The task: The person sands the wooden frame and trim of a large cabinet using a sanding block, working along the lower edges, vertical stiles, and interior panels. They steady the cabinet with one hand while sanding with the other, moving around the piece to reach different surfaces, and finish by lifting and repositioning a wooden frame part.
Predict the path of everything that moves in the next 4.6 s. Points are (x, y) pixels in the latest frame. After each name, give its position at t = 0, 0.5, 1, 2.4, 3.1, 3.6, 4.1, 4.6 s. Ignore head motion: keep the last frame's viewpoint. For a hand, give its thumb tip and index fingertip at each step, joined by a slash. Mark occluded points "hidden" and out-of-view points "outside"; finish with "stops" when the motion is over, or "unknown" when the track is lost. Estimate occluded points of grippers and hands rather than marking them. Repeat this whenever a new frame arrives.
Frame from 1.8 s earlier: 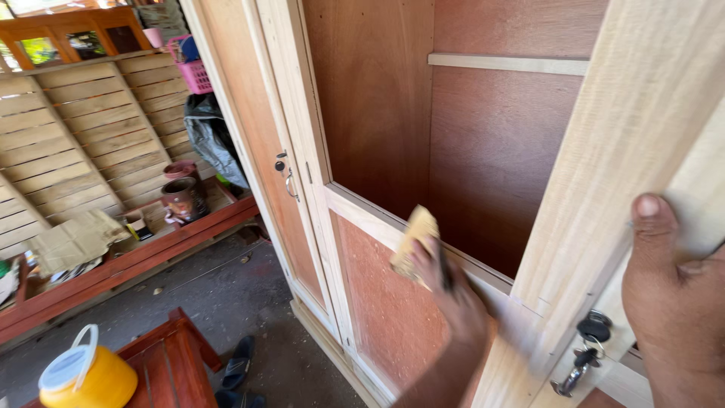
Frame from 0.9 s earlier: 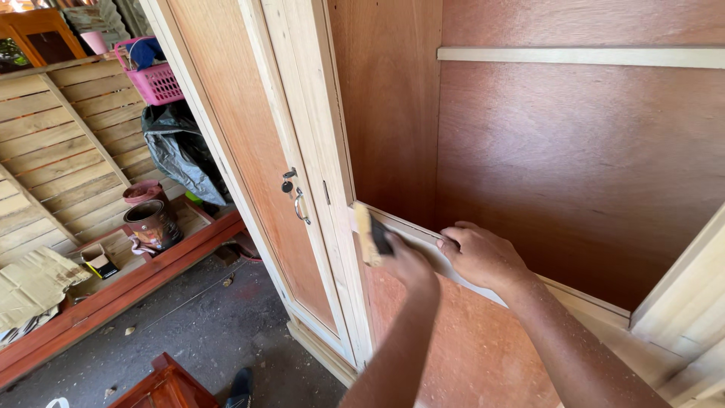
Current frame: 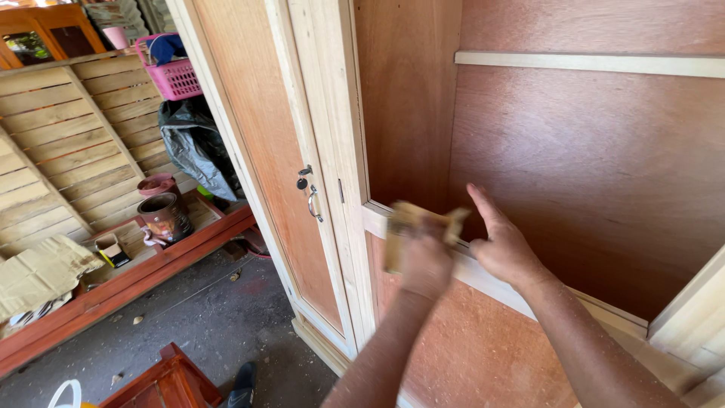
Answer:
folded sandpaper sheet: (417, 230) (422, 230) (419, 222) (407, 218) (408, 218) (409, 221) (396, 209) (432, 218)
left hand: (435, 245)/(435, 231) (384, 233)/(375, 225) (364, 236)/(369, 229) (367, 235)/(369, 232) (367, 242)/(366, 239) (364, 237)/(370, 241) (425, 249)/(430, 218) (467, 260)/(472, 245)
right hand: (479, 244)/(472, 182) (453, 247)/(431, 229) (451, 255)/(440, 240) (424, 246)/(420, 229) (426, 249)/(420, 230) (427, 257)/(416, 231) (420, 232)/(419, 235) (500, 194)/(496, 183)

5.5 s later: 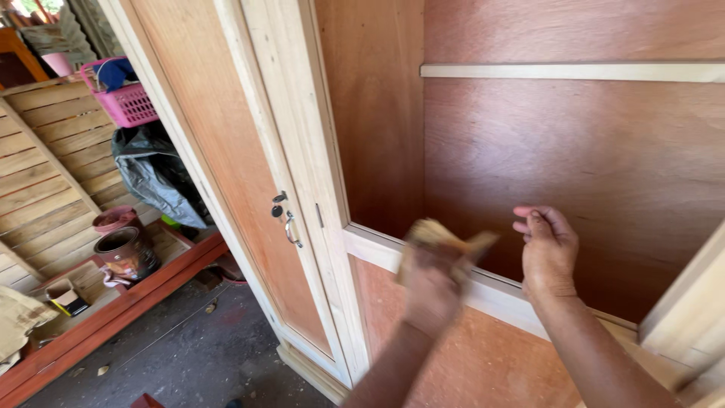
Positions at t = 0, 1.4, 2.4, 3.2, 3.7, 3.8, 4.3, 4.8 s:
folded sandpaper sheet: (439, 249) (450, 244) (723, 189) (700, 232) outside outside outside outside
left hand: (454, 262)/(455, 248) (501, 264)/(484, 257) outside (714, 233)/outside outside outside outside outside
right hand: (533, 215)/(522, 212) outside/(665, 269) outside outside outside outside outside outside

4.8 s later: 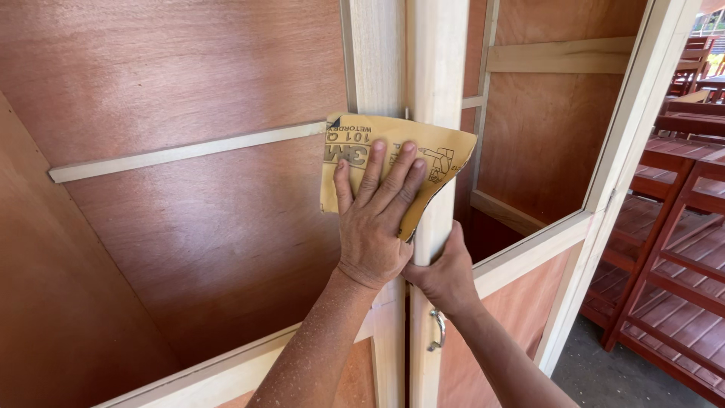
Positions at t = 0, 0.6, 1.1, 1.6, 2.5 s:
folded sandpaper sheet: (397, 170) (567, 177) outside hidden hidden
wooden framed cabinet door: (504, 263) (651, 187) outside hidden hidden
left hand: (421, 203)/(423, 163) (567, 225)/(595, 192) outside unknown
right hand: (397, 262)/(430, 221) (572, 262)/(603, 212) outside unknown

